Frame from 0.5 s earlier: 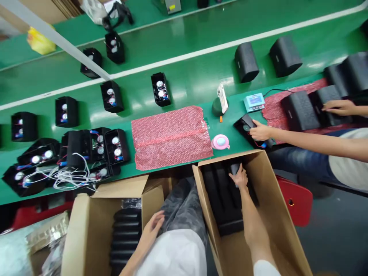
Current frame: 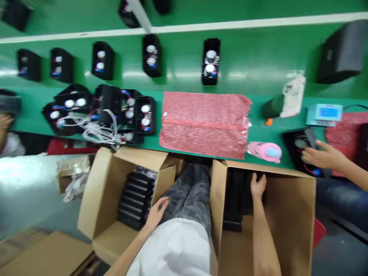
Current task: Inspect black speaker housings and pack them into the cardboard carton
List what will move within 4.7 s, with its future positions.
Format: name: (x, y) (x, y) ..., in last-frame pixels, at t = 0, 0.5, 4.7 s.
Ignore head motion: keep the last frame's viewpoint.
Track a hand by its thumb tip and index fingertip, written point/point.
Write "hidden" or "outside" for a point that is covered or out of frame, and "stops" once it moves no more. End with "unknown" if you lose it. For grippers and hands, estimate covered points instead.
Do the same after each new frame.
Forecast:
left hand: (169, 200)/(170, 199) (144, 179)/(143, 176) outside/(159, 255)
right hand: (253, 172)/(259, 172) (212, 188)/(222, 182) outside

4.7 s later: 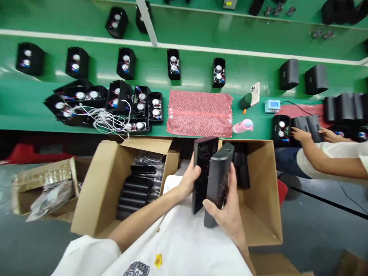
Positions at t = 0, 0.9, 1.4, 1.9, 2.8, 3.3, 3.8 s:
black speaker housing: (204, 172) (230, 172) (244, 161) hidden hidden hidden hidden
black speaker housing: (219, 184) (236, 174) (248, 161) hidden hidden hidden hidden
black speaker housing: hidden hidden hidden hidden (140, 170) (137, 176) (128, 178)
left hand: (198, 167)/(207, 150) (242, 163)/(235, 153) (199, 161)/(192, 164) (184, 172)/(181, 175) (145, 167)/(138, 171) (140, 174)/(136, 178) (129, 178)/(130, 180)
right hand: (203, 196)/(232, 165) (226, 177)/(241, 166) (242, 155)/(250, 150) (242, 151)/(250, 149) unknown

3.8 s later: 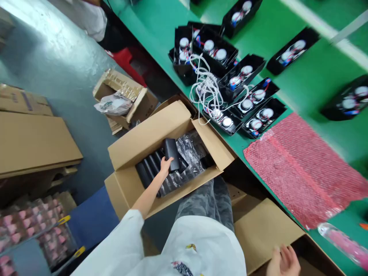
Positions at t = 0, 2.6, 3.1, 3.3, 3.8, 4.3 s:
black speaker housing: (171, 153) hidden hidden hidden hidden outside

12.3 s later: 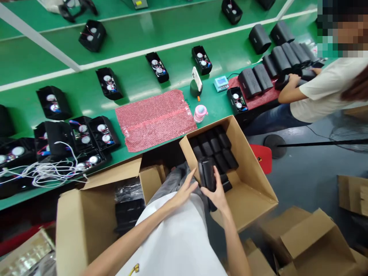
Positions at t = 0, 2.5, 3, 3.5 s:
black speaker housing: hidden (130, 212) (132, 205) (134, 192)
left hand: (197, 183)/(197, 170) (129, 215)/(130, 217) (132, 204)/(130, 209) (142, 193)/(130, 197)

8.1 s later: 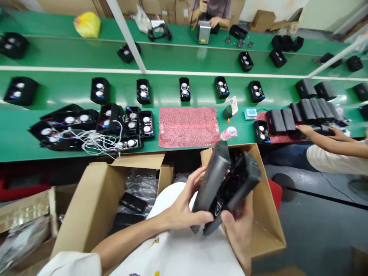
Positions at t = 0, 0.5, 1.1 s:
black speaker housing: (210, 184) (211, 185) (223, 189)
black speaker housing: (235, 192) (226, 192) (230, 192)
left hand: (209, 223)/(206, 167) (212, 217)/(209, 168) (223, 206)/(221, 175)
right hand: (216, 207)/(234, 174) (219, 200)/(231, 169) (224, 188)/(231, 172)

